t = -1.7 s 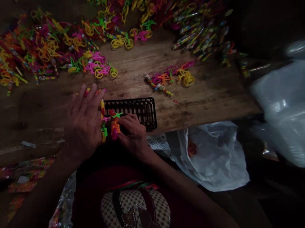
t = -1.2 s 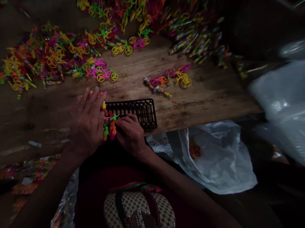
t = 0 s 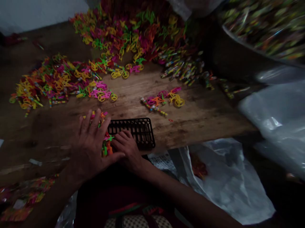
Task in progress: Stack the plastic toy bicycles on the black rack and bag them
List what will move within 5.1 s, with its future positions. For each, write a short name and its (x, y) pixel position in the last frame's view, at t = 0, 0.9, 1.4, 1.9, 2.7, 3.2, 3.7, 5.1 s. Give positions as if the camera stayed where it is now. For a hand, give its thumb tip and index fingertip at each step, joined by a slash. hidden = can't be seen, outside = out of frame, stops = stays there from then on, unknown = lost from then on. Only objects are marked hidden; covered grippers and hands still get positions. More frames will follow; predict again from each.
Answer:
green toy bicycle with magenta wheel: (88, 90) (88, 90) (77, 89) (102, 85) (114, 87) (120, 105) (121, 103) (110, 122)
left hand: (119, 147)/(110, 117) (75, 95)/(80, 93) (78, 91)/(78, 98) (101, 98)/(96, 85) (111, 91)/(104, 84) (112, 106)/(111, 105) (113, 99)/(114, 97) (110, 116)/(114, 109)
right hand: (108, 147)/(107, 145) (128, 94)/(129, 96) (90, 94)/(86, 91) (100, 97)/(100, 104) (108, 102)/(110, 106) (109, 122)/(115, 127) (108, 116)/(114, 124) (112, 124)/(106, 126)

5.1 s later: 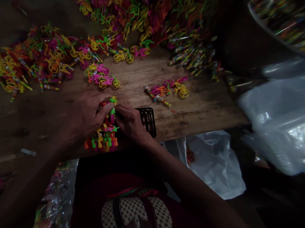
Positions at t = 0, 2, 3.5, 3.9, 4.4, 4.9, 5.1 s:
left hand: (114, 103)/(117, 96) (86, 102)/(89, 90) (102, 112)/(109, 99) (103, 113)/(110, 101) (104, 110)/(108, 94) (107, 109)/(108, 87) (106, 109)/(107, 86)
right hand: (113, 113)/(106, 115) (116, 101)/(111, 97) (116, 99)/(110, 100) (117, 98)/(108, 98) (114, 96)/(110, 97) (110, 97)/(106, 98) (108, 98)/(104, 100)

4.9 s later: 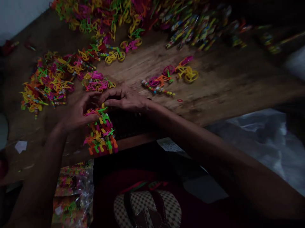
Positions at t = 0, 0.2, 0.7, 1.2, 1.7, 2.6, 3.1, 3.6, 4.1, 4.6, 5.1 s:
black plastic rack: (126, 124) (126, 124) (126, 124) (126, 124) (126, 124) (127, 124) (128, 119) (128, 118) (127, 118) (134, 122) (132, 121)
stack of colorful toy bicycles: (100, 131) (100, 131) (100, 131) (100, 131) (100, 131) (99, 136) (100, 137) (99, 136) (98, 135) (105, 141) (99, 137)
green toy bicycle with magenta wheel: (105, 116) (105, 116) (105, 116) (105, 116) (105, 116) (105, 121) (105, 123) (104, 122) (104, 122) (108, 124) (108, 118)
left hand: (102, 116)/(102, 94) (100, 117)/(99, 95) (106, 127)/(100, 103) (108, 127)/(102, 106) (88, 107)/(97, 111) (98, 115)/(103, 112) (99, 115)/(99, 113) (98, 114)/(97, 112) (87, 108)/(90, 108) (83, 133)/(84, 118) (56, 108)/(53, 105)
right hand: (103, 104)/(101, 106) (103, 105)/(100, 108) (106, 113)/(98, 113) (103, 115)/(99, 114) (105, 115)/(96, 107) (105, 111)/(98, 112) (104, 110)/(99, 115) (102, 110)/(99, 115) (105, 108)/(96, 109) (112, 127)/(105, 126) (114, 120)/(110, 120)

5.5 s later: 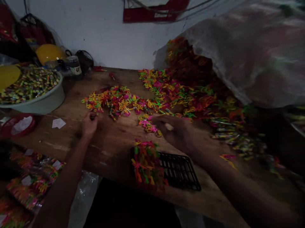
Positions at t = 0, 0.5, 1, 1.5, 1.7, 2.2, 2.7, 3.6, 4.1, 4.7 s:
yellow toy bicycle with orange handlebars: hidden hidden hidden (156, 103) (166, 102) (195, 108) (211, 124) (210, 172) (193, 181) (185, 175)
candy stick with white tip: hidden hidden hidden (142, 109) (156, 106) (176, 109) hidden hidden hidden hidden
left hand: (99, 113)/(96, 112) (90, 110)/(91, 108) (95, 108)/(96, 107) (150, 116)/(146, 107) (167, 113)/(159, 111) (182, 117)/(175, 118) unknown
right hand: (155, 122)/(148, 124) (101, 110)/(102, 110) unknown

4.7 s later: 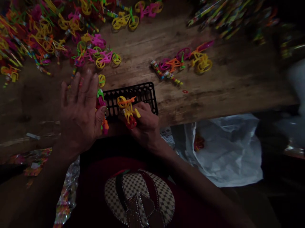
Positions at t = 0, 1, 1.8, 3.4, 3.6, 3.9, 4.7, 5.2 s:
yellow toy bicycle with orange handlebars: (129, 110) (117, 118) (106, 117) (87, 106) stops
green toy bicycle with red wheels: hidden hidden hidden (134, 64) (139, 56) (126, 45) (131, 67) (133, 71)
candy stick with white tip: hidden hidden hidden (1, 57) (14, 45) (92, 60) (96, 62) (88, 58)
left hand: (104, 106)/(98, 75) (98, 105)/(99, 73) (113, 114)/(103, 81) (16, 67)/(17, 56) (40, 49)/(40, 42) (115, 53)/(110, 56) (116, 62)/(122, 71) (109, 63)/(112, 58)
right hand: (123, 115)/(121, 119) (114, 119)/(110, 121) (117, 116)/(108, 112) (143, 70)/(141, 69) (140, 67)/(139, 69) (121, 67)/(129, 70) (120, 81)/(114, 78) (122, 90)/(117, 87)

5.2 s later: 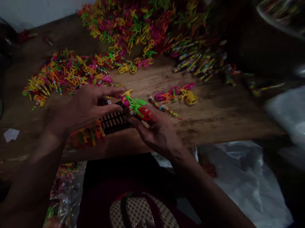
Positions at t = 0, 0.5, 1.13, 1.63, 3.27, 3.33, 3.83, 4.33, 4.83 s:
green toy bicycle with red wheels: (137, 107) (112, 112) (100, 111) (100, 112) (93, 113) stops
candy stick with white tip: (107, 100) hidden hidden hidden hidden hidden (75, 73) (97, 74) (138, 93)
candy stick with white tip: hidden hidden hidden hidden (153, 101) (152, 99) (102, 82) (109, 82) (146, 97)
left hand: (121, 105)/(123, 99) (90, 115)/(92, 101) (88, 117)/(90, 99) unknown
right hand: (129, 119)/(125, 117) (109, 116)/(104, 116) (99, 114)/(96, 112) (101, 115)/(98, 115) (150, 99)/(151, 101) (149, 97)/(149, 99) (90, 82)/(86, 83) (101, 84)/(99, 87) (141, 96)/(139, 100)

